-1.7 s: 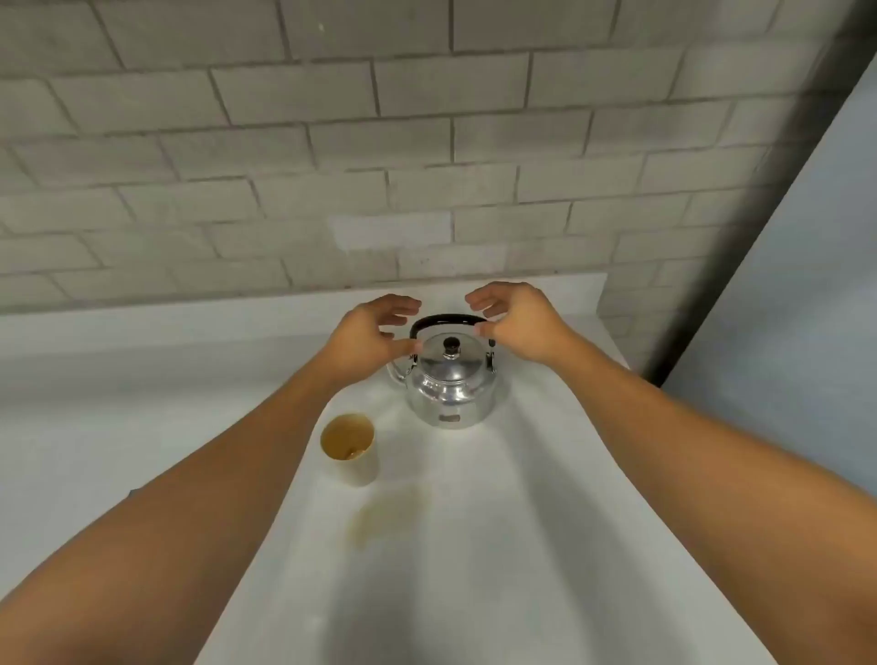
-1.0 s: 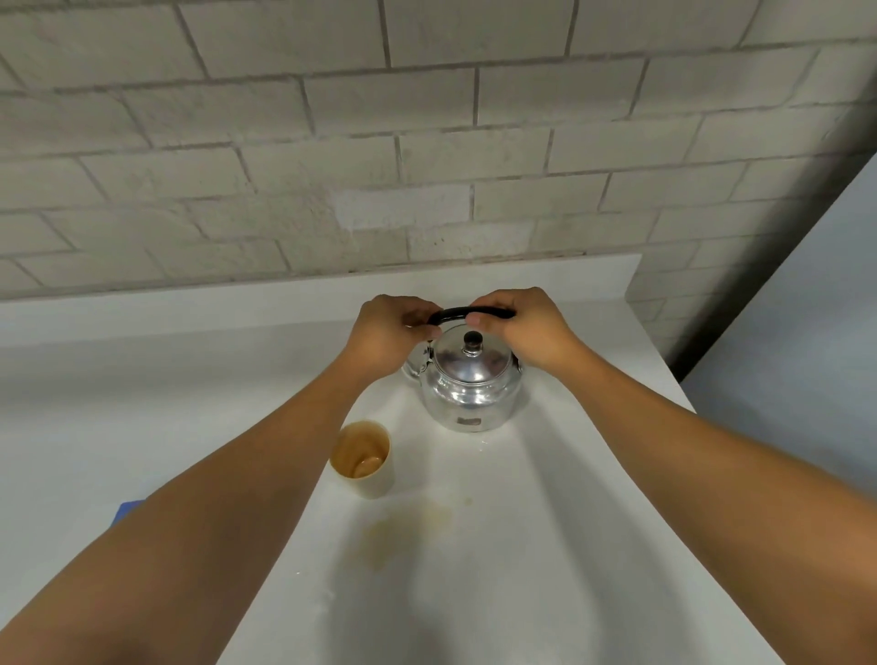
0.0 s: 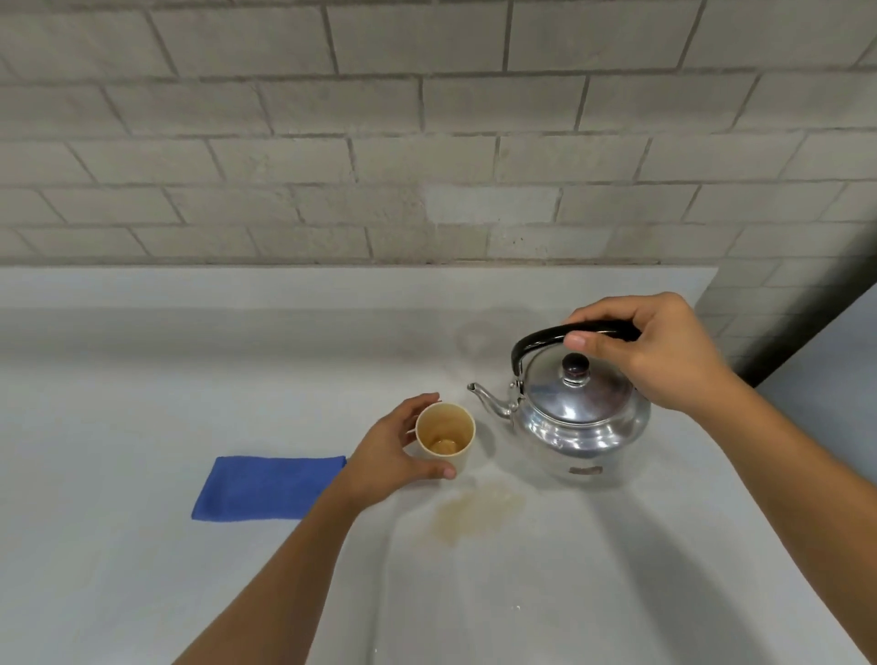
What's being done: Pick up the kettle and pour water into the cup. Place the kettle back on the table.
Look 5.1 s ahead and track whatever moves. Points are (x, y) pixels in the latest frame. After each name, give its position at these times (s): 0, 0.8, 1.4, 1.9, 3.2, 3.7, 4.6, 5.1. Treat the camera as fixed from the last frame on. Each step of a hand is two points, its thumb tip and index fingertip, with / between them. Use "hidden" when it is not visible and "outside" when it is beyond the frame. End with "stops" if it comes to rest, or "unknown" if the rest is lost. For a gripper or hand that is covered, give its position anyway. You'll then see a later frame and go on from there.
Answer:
silver kettle with black handle: (578, 411) (602, 420) (610, 418) (614, 415) (600, 434) (594, 424) (562, 370) (556, 379)
left hand: (454, 479)/(441, 400) (460, 466)/(443, 407) (458, 469)/(443, 410) (459, 470)/(443, 410) (456, 471)/(442, 411) (450, 452)/(434, 368) (532, 329)/(542, 308) (527, 337)/(531, 322)
right hand: (568, 341)/(566, 328) (534, 359)/(531, 349) (533, 364)/(527, 357) (526, 363)/(525, 357) (555, 363)/(556, 351) (592, 349)/(594, 340) (578, 309)/(581, 303) (574, 321)/(575, 315)

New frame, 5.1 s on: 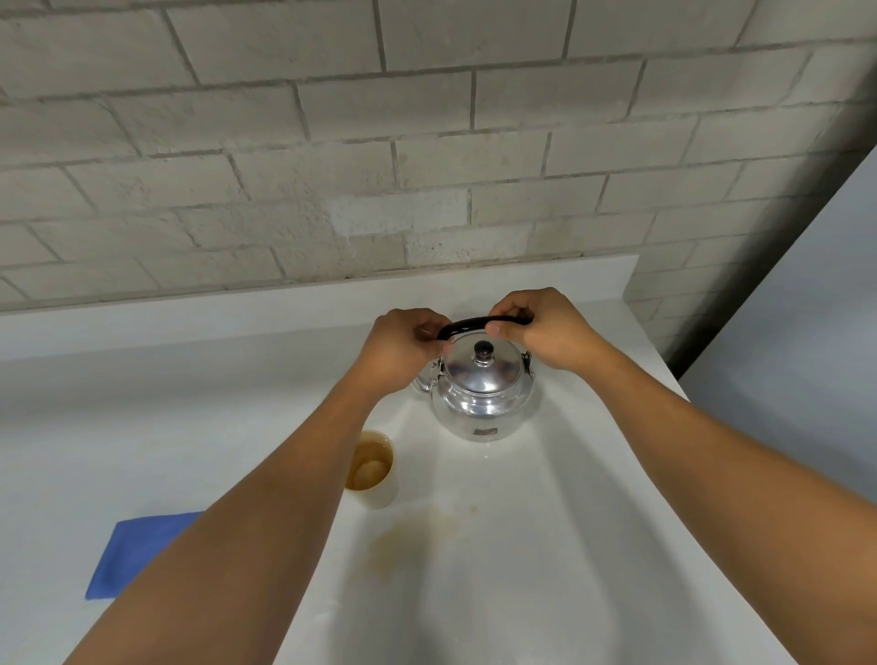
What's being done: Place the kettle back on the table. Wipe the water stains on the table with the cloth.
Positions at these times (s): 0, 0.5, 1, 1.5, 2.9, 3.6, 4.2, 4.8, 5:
blue cloth: (140, 551) (140, 551) (140, 551) (155, 566) (447, 648) (419, 575) (394, 591) (362, 604) (281, 660)
left hand: (446, 350)/(448, 334) (359, 373)/(364, 351) (176, 514)/(188, 485) (159, 544)/(176, 519) (301, 657)/(319, 628) (252, 659)/(237, 563) (253, 660)/(236, 563) outside/(206, 567) outside/(205, 568)
right hand: (489, 329)/(489, 324) (399, 333)/(393, 325) (220, 484)/(218, 473) (239, 537)/(246, 528) (501, 560)/(516, 524) (433, 555)/(443, 507) (413, 569)/(420, 522) (380, 592)/(393, 538) outside/(300, 603)

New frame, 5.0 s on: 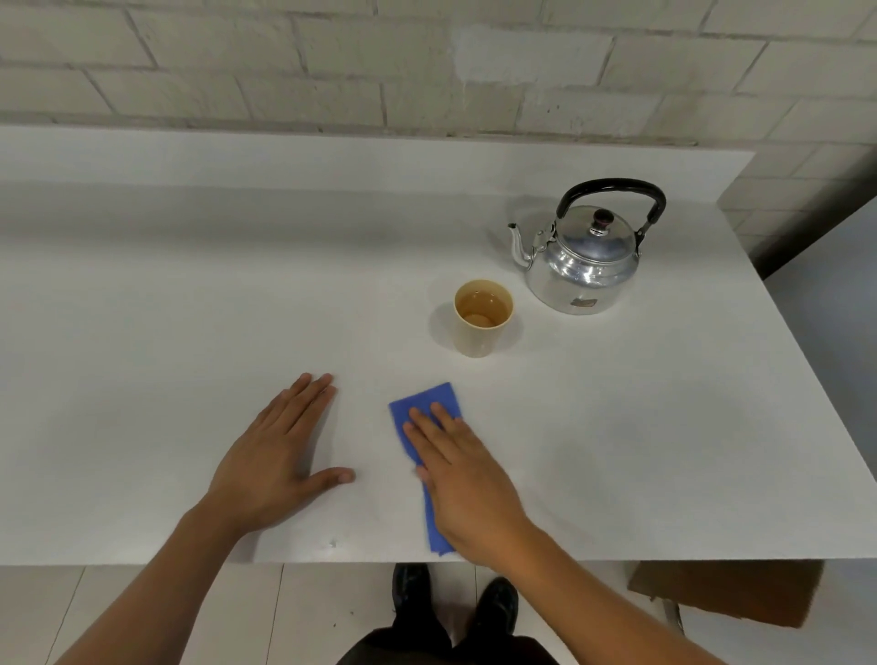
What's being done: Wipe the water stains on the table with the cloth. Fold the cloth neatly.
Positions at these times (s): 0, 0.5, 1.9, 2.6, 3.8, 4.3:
blue cloth: (425, 446) (418, 419) (471, 428) (479, 475) (328, 392) (290, 387)
left hand: (351, 465)/(327, 382) (356, 478)/(327, 382) (354, 472)/(328, 383) (434, 421)/(431, 382) (267, 367)/(247, 349) (228, 374)/(215, 359)
right hand: (426, 466)/(414, 420) (408, 429)/(416, 383) (468, 437)/(460, 392) (526, 463)/(521, 430) (391, 385)/(388, 364) (354, 375)/(354, 361)

